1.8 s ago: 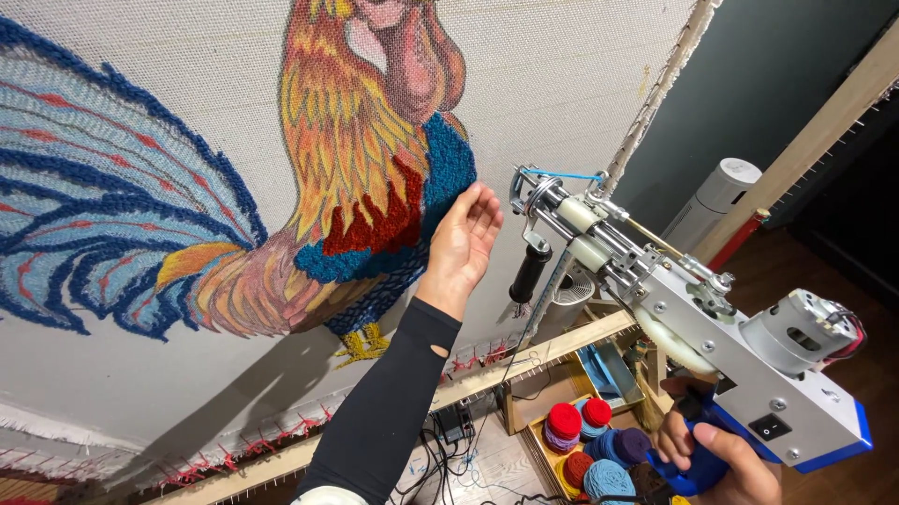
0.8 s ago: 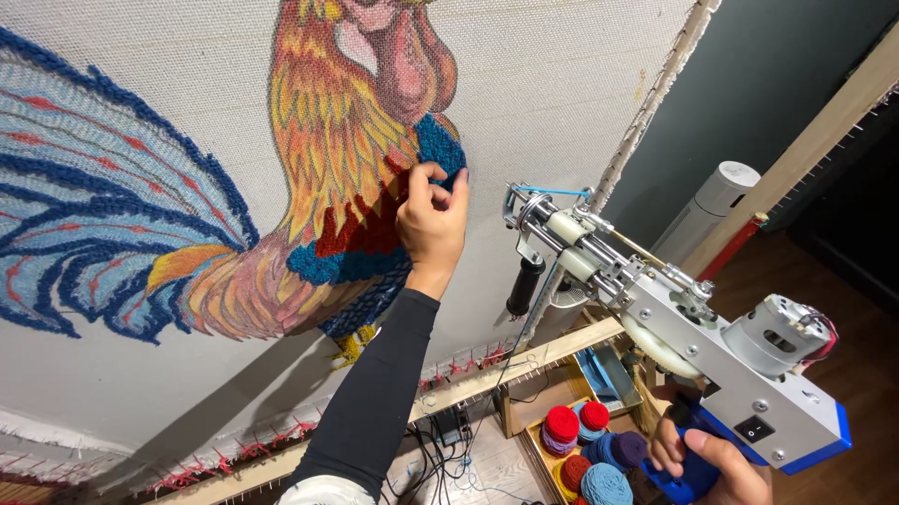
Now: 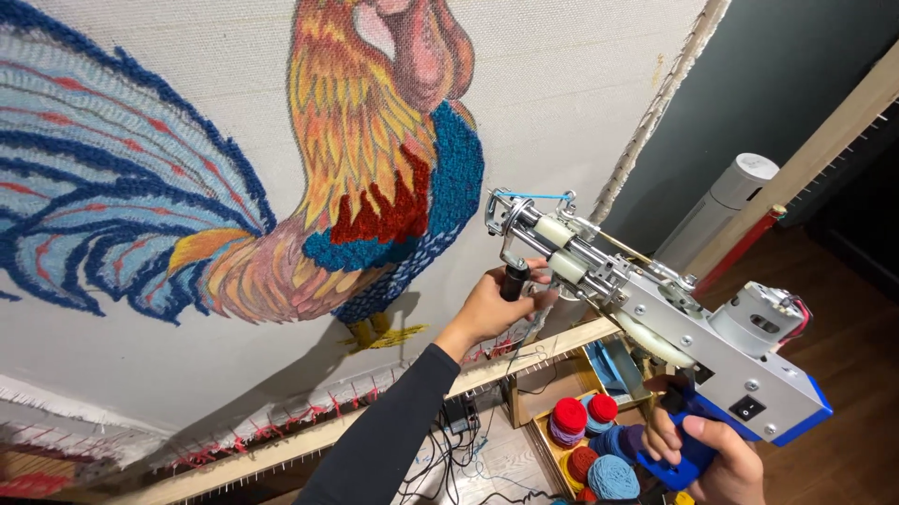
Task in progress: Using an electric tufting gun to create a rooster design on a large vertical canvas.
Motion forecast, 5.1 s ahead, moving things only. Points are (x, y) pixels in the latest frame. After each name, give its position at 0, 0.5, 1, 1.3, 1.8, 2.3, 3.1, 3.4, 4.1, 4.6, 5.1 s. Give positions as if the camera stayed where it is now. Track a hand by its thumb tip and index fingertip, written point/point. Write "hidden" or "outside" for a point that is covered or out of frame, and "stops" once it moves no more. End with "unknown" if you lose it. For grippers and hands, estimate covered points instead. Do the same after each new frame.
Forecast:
electric tufting gun: (674, 330) (654, 332) (648, 337) (601, 349) (570, 356) (565, 356) (535, 344) (516, 336) (522, 336) (559, 353) (567, 361)
left hand: (548, 301)/(549, 264) (535, 297)/(531, 303) (531, 304)/(525, 310) (500, 315)/(494, 291) (476, 321)/(473, 303) (477, 318)/(472, 300) (454, 293)/(454, 282) (450, 283)/(450, 296) (454, 282)/(456, 287) (476, 309)/(475, 318) (484, 318)/(479, 316)
right hand: (697, 424)/(660, 375) (675, 421)/(638, 386) (671, 425)/(633, 388) (619, 437)/(602, 405) (585, 440)/(575, 425) (577, 439)/(561, 416) (530, 419)/(530, 404) (508, 410)/(512, 397) (514, 406)/(516, 393) (562, 437)/(557, 424) (571, 446)/(562, 433)

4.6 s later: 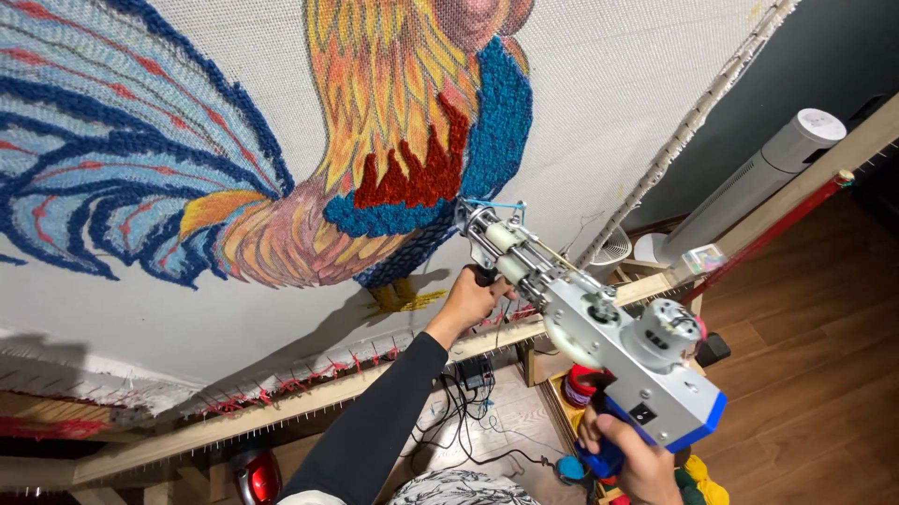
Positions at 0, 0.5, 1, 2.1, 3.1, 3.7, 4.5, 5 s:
electric tufting gun: (601, 331) (611, 342) (602, 338) (563, 313) (576, 314) (618, 335) (611, 339) (573, 317)
left hand: (510, 280)/(508, 289) (519, 290)/(513, 288) (513, 294)/(508, 295) (493, 265)/(484, 272) (487, 274)/(490, 254) (522, 289)/(520, 289) (522, 300)/(513, 299) (504, 276)/(496, 283)
right hand: (604, 420)/(597, 406) (616, 431)/(604, 416) (607, 424)/(598, 402) (548, 386)/(544, 361) (568, 391)/(555, 365) (624, 437)/(602, 394) (614, 432)/(590, 394) (565, 401)/(557, 371)

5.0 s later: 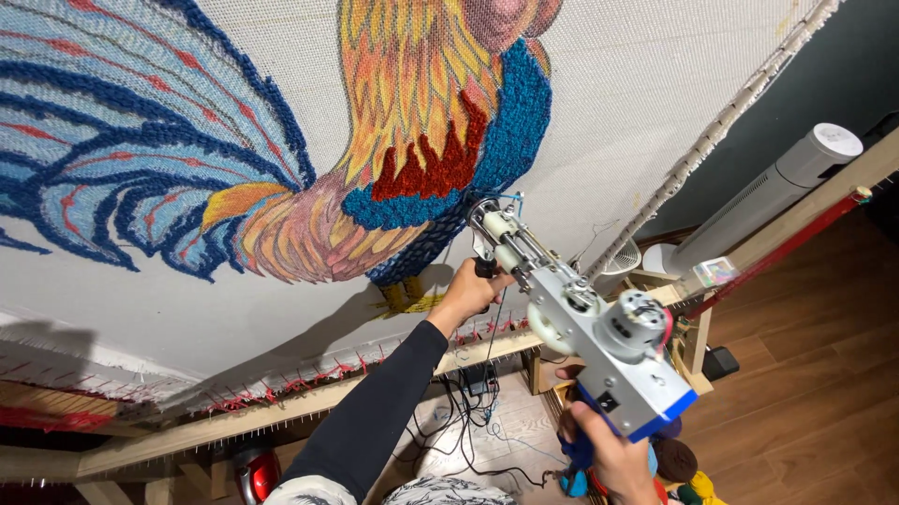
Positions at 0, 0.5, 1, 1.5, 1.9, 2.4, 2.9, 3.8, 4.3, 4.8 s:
electric tufting gun: (584, 323) (572, 314) (595, 315) (630, 330) (634, 338) (623, 338) (616, 328) (585, 304) (590, 308) (606, 319)
left hand: (516, 279)/(507, 286) (507, 265)/(501, 271) (515, 268)/(510, 270) (531, 283)/(532, 283) (536, 293)/(537, 293) (531, 307)/(527, 311) (529, 300)/(522, 295) (514, 256)/(509, 262) (514, 263)/(508, 271) (525, 273)/(515, 281)
right hand: (575, 406)/(568, 376) (561, 391)/(556, 376) (583, 394)/(575, 370) (637, 430)/(612, 388) (643, 440)/(614, 395) (628, 436)/(606, 395) (622, 421)/(597, 385) (574, 377)/(580, 349) (580, 382)/(582, 355) (601, 405)/(588, 379)

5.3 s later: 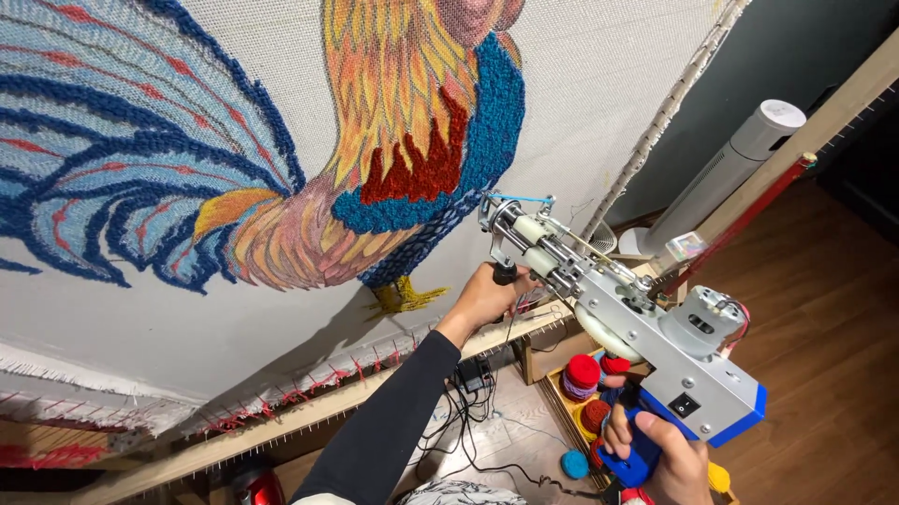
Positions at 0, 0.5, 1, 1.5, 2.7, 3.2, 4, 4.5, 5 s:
electric tufting gun: (632, 320) (616, 318) (613, 319) (600, 311) (571, 300) (600, 310) (646, 335) (641, 339) (633, 331)
left hand: (532, 280)/(537, 284) (521, 284)/(522, 288) (524, 288)/(520, 296) (518, 282)/(512, 290) (500, 252)/(499, 256) (517, 277)/(515, 272) (539, 279)/(536, 278) (540, 289)/(531, 294) (534, 288)/(531, 289)
right hand: (644, 417)/(614, 380) (626, 412)/(599, 376) (624, 409)/(595, 374) (608, 399)/(589, 373) (563, 373)/(557, 366) (605, 397)/(582, 369) (658, 439)/(622, 394) (659, 441)/(621, 394) (650, 423)/(618, 386)

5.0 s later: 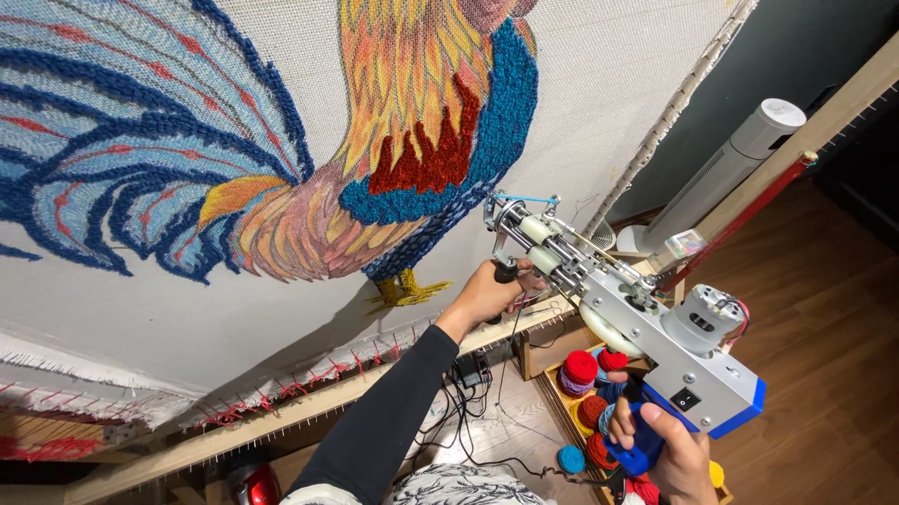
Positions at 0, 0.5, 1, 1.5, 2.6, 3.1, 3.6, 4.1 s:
electric tufting gun: (636, 318) (626, 313) (617, 308) (608, 306) (550, 293) (577, 298) (615, 304) (630, 314)
left hand: (538, 275)/(535, 276) (523, 270)/(526, 270) (513, 274)/(518, 272) (510, 272)/(514, 272) (487, 247)/(475, 256) (505, 254)/(487, 265) (526, 265)/(521, 272) (493, 234)/(493, 234)
right hand: (651, 408)/(619, 373) (639, 400)/(611, 366) (634, 391)/(604, 361) (626, 388)/(597, 358) (550, 365)/(550, 354) (570, 370)/(561, 355) (632, 392)/(603, 361) (648, 404)/(616, 367)

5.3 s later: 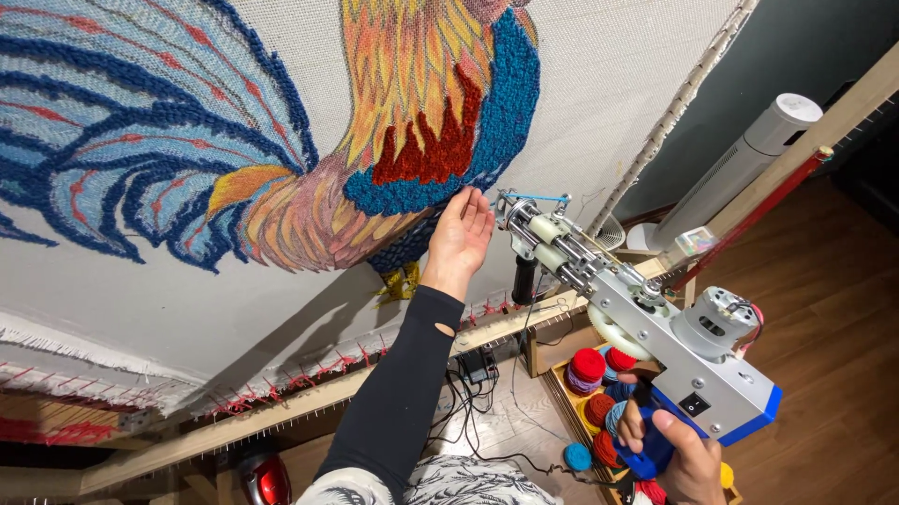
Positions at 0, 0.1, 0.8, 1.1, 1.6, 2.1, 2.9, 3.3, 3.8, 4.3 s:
electric tufting gun: (646, 323) (646, 323) (650, 325) (651, 327) (655, 334) (662, 326) (666, 308) (685, 305) (559, 233) (556, 248)
blue yarn strand: (514, 390) (514, 390) (514, 390) (514, 390) (514, 390) (514, 390) (514, 390) (555, 340) (685, 367) (794, 229)
left hand: (464, 189)/(471, 191) (468, 188)/(474, 191) (512, 288)/(522, 265) (555, 289)/(547, 275) (543, 285)/(540, 293) (548, 278)/(534, 263) (547, 271)/(547, 269) (560, 260)/(560, 265) (478, 230)/(468, 239) (474, 244)/(469, 250)
right hand: (662, 418)/(630, 374) (662, 418)/(631, 376) (671, 422)/(633, 380) (669, 425)/(631, 383) (683, 434)/(642, 382) (688, 430)/(644, 382) (642, 345)/(617, 314) (543, 355)/(550, 349) (748, 370)/(751, 371) outside/(877, 128)

